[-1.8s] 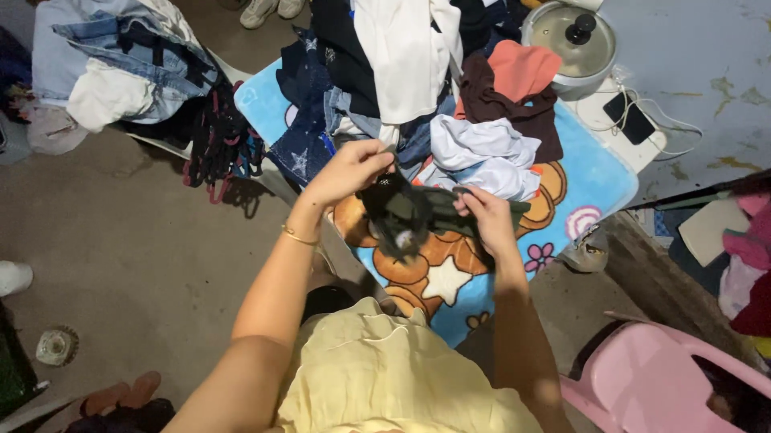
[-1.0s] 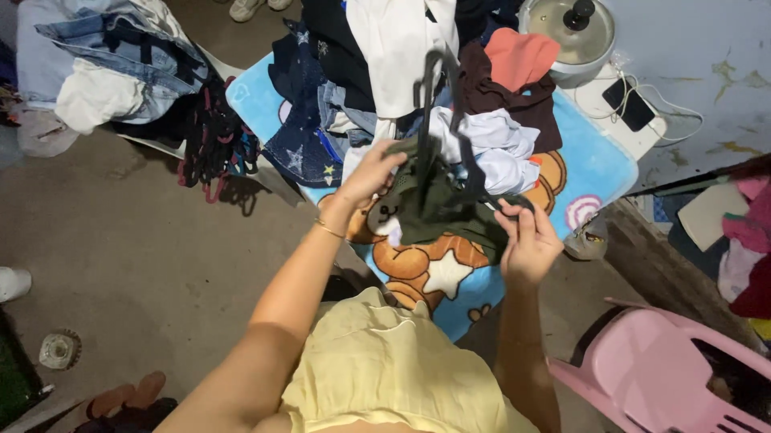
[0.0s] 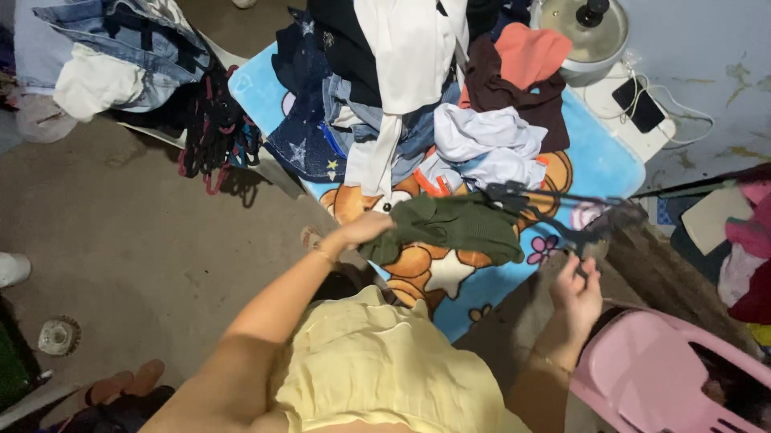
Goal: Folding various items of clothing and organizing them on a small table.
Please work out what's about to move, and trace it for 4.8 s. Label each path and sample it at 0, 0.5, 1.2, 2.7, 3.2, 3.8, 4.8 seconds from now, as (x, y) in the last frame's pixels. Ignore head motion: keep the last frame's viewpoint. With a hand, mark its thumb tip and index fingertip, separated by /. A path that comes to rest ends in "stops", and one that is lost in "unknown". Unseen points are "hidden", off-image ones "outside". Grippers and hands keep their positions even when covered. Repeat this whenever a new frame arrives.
dark green garment: (446, 227) (474, 162) (487, 189) (487, 189) (487, 189) (483, 193) (468, 191)
black plastic hanger: (590, 214) (633, 218) (246, 172) (170, 92) hidden hidden hidden
left hand: (391, 223)/(389, 224) (450, 162)/(444, 145) (203, 181)/(211, 182) (176, 121)/(173, 123) (301, 183)/(302, 184) (355, 229)/(359, 220) (457, 171)/(468, 140)
right hand: (598, 273)/(595, 261) (670, 295)/(662, 285) (279, 143)/(276, 124) (219, 145)/(225, 126) (352, 190)/(367, 175) (453, 207)/(501, 203) (521, 183)/(526, 159)

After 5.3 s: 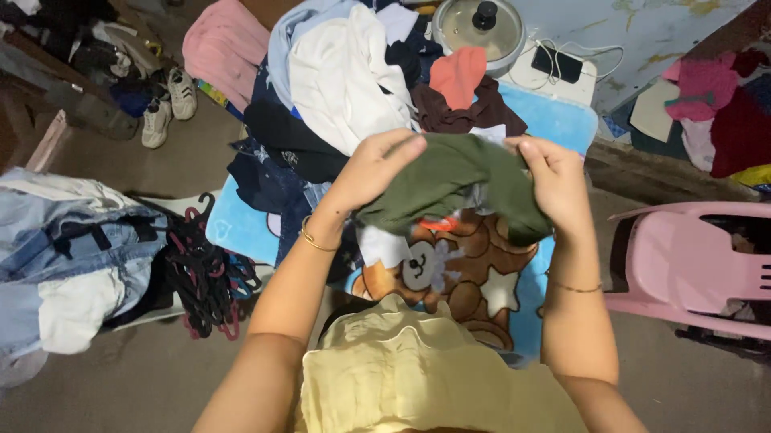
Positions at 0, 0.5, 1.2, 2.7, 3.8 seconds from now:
dark green garment: (452, 180) (445, 222) (454, 232) (452, 245) (486, 66)
white T-shirt with orange cuffs: (489, 136) (489, 136) (489, 136) (471, 165) (441, 242)
left hand: (418, 144)/(420, 148) (359, 161)/(359, 139) (315, 139)/(282, 138) (443, 183)/(443, 161) (415, 317)/(389, 291)
right hand: (525, 145)/(510, 140) (445, 207)/(450, 188) (455, 194)/(491, 166) (451, 275)/(475, 261) (500, 167)/(499, 136)

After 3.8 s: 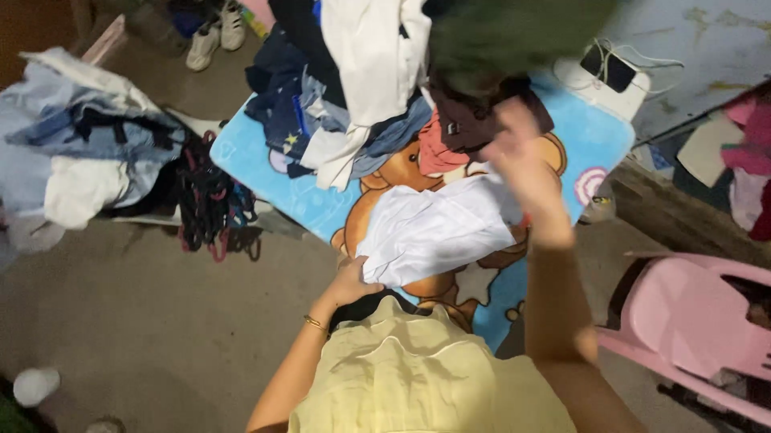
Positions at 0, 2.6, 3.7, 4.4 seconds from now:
dark green garment: (512, 36) (459, 50) stops
white T-shirt with orange cuffs: (436, 226) (452, 169) (430, 214) (434, 236)
right hand: (500, 152)/(508, 119) (617, 136)/(620, 120) (541, 294)/(540, 298) (721, 245)/(689, 231)

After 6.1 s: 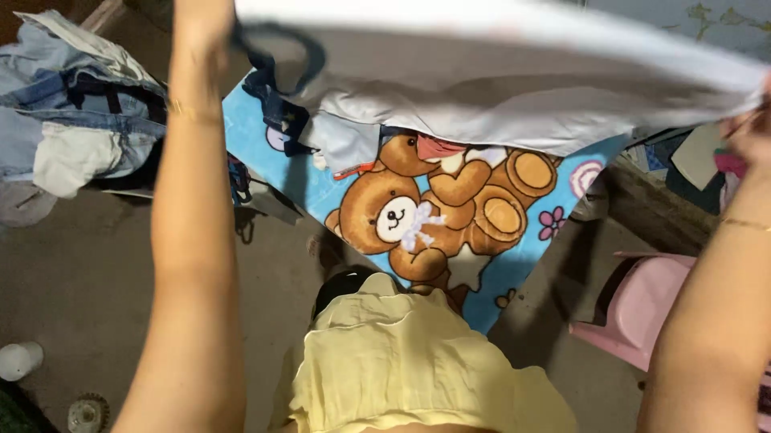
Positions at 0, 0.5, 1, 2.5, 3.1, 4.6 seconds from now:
white T-shirt with orange cuffs: (470, 78) (453, 135) (488, 109) (616, 58) (486, 198) (503, 186)
left hand: outside (247, 55)/(248, 69) (279, 21)/(278, 32) (397, 183)/(394, 180) (382, 276)/(372, 274) (384, 262)/(381, 259)

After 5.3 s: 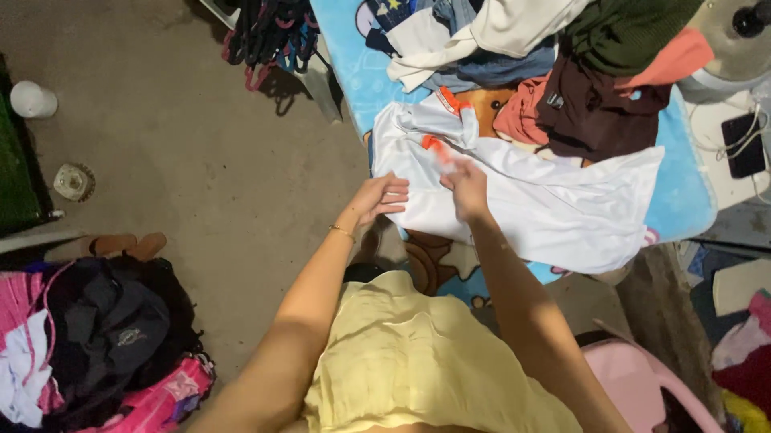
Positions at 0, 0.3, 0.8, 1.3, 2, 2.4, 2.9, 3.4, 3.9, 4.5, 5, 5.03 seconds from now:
white T-shirt with orange cuffs: (512, 195) (501, 187) (500, 190) (493, 183) (494, 183) (490, 180) (489, 177) (499, 180) (495, 192) (502, 183) (501, 160) (501, 161)
left hand: (393, 176)/(407, 185) (369, 149)/(391, 171) (385, 188)/(387, 181) (385, 177)/(382, 177) (382, 168)/(387, 168) (380, 173)/(386, 158) (381, 177)/(374, 152) (399, 181)/(402, 172) (398, 84)/(395, 89) (418, 98)/(405, 89) outside outside
right hand: (449, 177)/(449, 165) (432, 230)/(424, 228) (434, 222)/(440, 205) (447, 204)/(444, 210) (445, 208)/(442, 201) (448, 192)/(445, 183) (439, 205)/(445, 182) (429, 233)/(426, 208) (584, 197)/(584, 188) (617, 171)/(634, 163) (670, 153)/(661, 153) (673, 154)/(661, 152)

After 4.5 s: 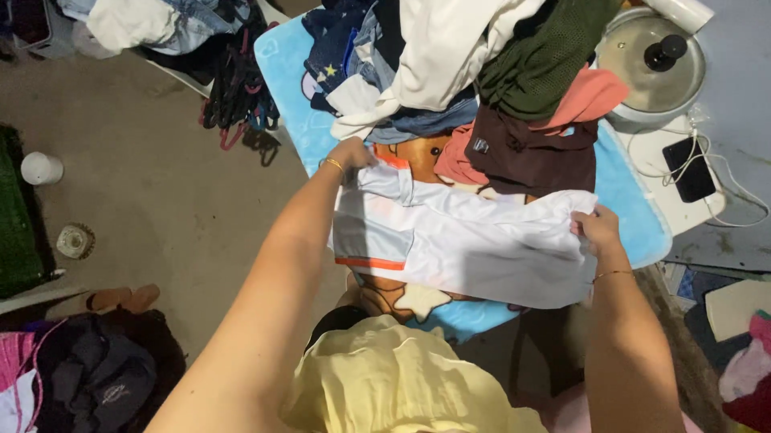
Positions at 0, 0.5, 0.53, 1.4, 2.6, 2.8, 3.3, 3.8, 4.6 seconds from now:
white T-shirt with orange cuffs: (464, 235) (453, 219) (452, 219) (459, 232) (465, 231) (476, 226) (483, 237) (483, 244) (478, 245)
left hand: (375, 162)/(363, 154) (381, 60)/(381, 66) (381, 60)/(381, 67) (338, 168)/(325, 170) (335, 161)/(334, 162) (334, 152)/(330, 137) (383, 210)/(376, 206) (381, 267)/(389, 258) (369, 200)/(369, 197)
right hand: (573, 213)/(590, 203) (619, 194)/(611, 193) (621, 194)/(611, 192) (594, 242)/(593, 239) (625, 223)/(619, 224) (630, 227)/(632, 226) (593, 253)/(609, 236) (424, 262)/(418, 219) (421, 228)/(425, 227)

